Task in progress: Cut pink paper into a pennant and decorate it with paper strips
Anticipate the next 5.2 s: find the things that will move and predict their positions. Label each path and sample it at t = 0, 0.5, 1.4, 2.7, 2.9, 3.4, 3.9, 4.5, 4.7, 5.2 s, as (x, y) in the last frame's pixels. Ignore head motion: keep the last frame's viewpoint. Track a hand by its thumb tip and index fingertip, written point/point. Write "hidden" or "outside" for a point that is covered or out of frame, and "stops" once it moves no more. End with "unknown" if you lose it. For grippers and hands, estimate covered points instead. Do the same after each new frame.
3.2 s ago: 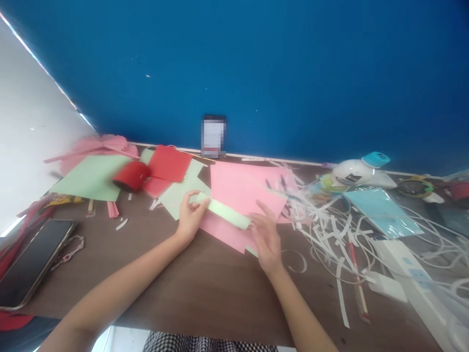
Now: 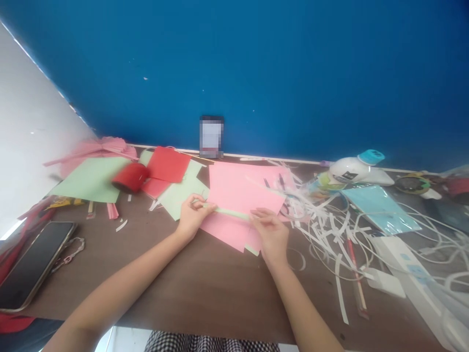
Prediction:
folded light green paper strip: (230, 212) (230, 212) (229, 230) (226, 239) (223, 240) (231, 237) (227, 249) (231, 220) (231, 229) (228, 221)
left hand: (214, 205)/(202, 203) (216, 207)/(207, 203) (235, 231)/(233, 232) (235, 245)/(232, 237) (235, 245)/(231, 232) (238, 241)/(223, 226) (237, 254)/(230, 250) (229, 218)/(234, 218) (230, 218)/(228, 213) (221, 209)/(222, 209)
right hand: (252, 217)/(259, 225) (250, 217)/(251, 212) (244, 219)/(247, 215) (243, 220)/(243, 223) (243, 219)/(244, 221) (239, 222)/(242, 231) (266, 212)/(265, 217) (237, 221)/(235, 222) (232, 224)/(232, 230) (234, 225)/(232, 230)

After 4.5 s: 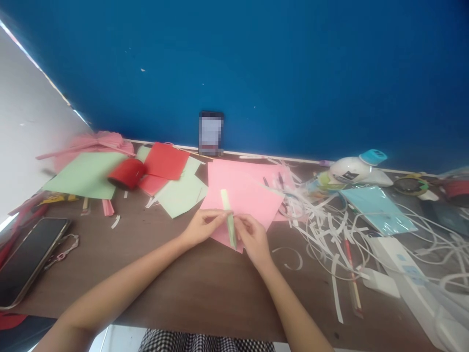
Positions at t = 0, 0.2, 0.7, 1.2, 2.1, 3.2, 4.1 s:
folded light green paper strip: (229, 219) (229, 227) (226, 220) (229, 217) (238, 217) (240, 217) (245, 217)
left hand: (227, 217)/(232, 216) (228, 217)/(226, 212) (220, 207)/(220, 207) (216, 205)/(218, 207) (222, 226)/(232, 216) (236, 235)/(242, 217) (236, 233)/(242, 217)
right hand: (235, 220)/(234, 221) (230, 223)/(230, 229) (232, 224)/(230, 229) (246, 222)/(245, 229) (256, 223)/(247, 219) (255, 237)/(243, 221) (260, 228)/(250, 219)

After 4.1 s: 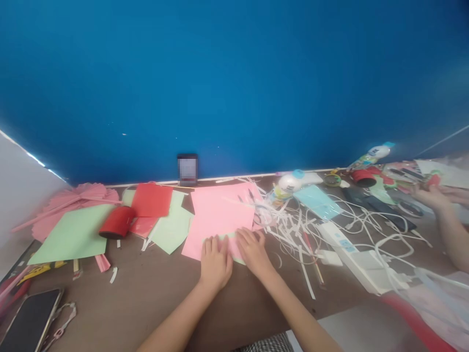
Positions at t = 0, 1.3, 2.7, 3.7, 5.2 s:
folded light green paper strip: (230, 236) (225, 251) (228, 247) (229, 243) (224, 240)
left hand: (226, 252)/(227, 236) (219, 247)/(218, 254) (216, 248)/(218, 257) (218, 243)/(220, 244) (218, 239)/(218, 232)

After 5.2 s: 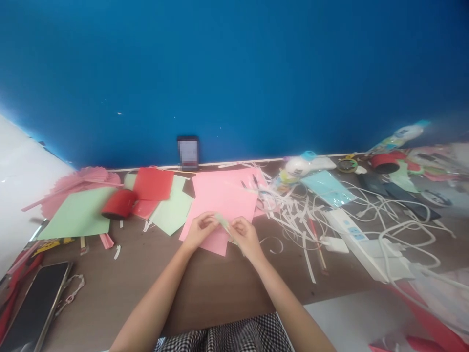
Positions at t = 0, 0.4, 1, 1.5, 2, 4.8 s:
folded light green paper strip: (224, 224) (222, 224) (220, 221) (222, 227) (217, 220) (211, 225)
left hand: (218, 222)/(219, 215) (216, 219)/(215, 218) (214, 217)/(213, 215) (210, 216)/(207, 207) (214, 218)/(213, 212) (203, 223)/(200, 202)
right hand: (227, 226)/(229, 228) (222, 229)/(225, 228) (222, 227)/(220, 224) (224, 220)/(225, 220) (217, 229)/(220, 222) unknown

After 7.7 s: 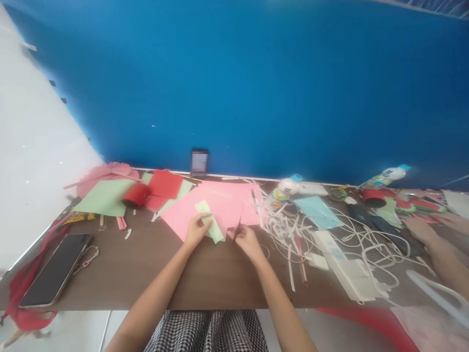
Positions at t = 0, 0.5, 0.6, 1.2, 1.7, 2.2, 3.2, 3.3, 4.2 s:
folded light green paper strip: (210, 221) (210, 222) (211, 223) (212, 227) (211, 228) (211, 230) (212, 232) (211, 232) (219, 240)
black-handled scissors: (237, 230) (251, 225) (252, 222) (250, 225) stops
left hand: (211, 221)/(212, 215) (211, 221)/(209, 217) (212, 222)/(209, 219) (214, 221)/(202, 217) (214, 221)/(208, 214) (207, 216)/(209, 215) (203, 215)/(205, 213) (202, 214)/(203, 212) (218, 238)/(221, 235)
right hand: (231, 232)/(233, 230) (251, 229)/(250, 224) (252, 227)/(251, 221) (221, 230)/(217, 234) (219, 234)/(218, 235) (219, 239)/(218, 242) (221, 239)/(221, 244) (224, 241)/(223, 246) (225, 239)/(220, 240)

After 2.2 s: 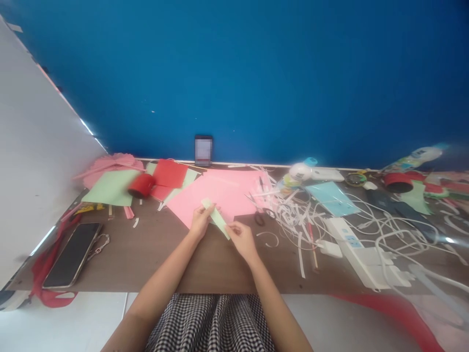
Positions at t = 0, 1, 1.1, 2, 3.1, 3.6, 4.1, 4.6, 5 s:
folded light green paper strip: (217, 218) (218, 220) (218, 220) (225, 228) (230, 240) (229, 244) (227, 238) (233, 229) (230, 235)
left hand: (213, 204)/(215, 204) (209, 204)/(210, 202) (207, 203)/(208, 201) (224, 226)/(228, 224) (219, 237)/(222, 232) (220, 236)/(220, 241) (223, 234)/(226, 232) (229, 216)/(229, 215) (224, 214)/(226, 218)
right hand: (226, 227)/(225, 230) (228, 227)/(228, 232) (230, 229)/(230, 234) (232, 227)/(227, 228) (240, 238)/(236, 243) (245, 243)/(242, 250) (236, 236)/(231, 230) (235, 224)/(231, 219) (232, 218)/(228, 214)

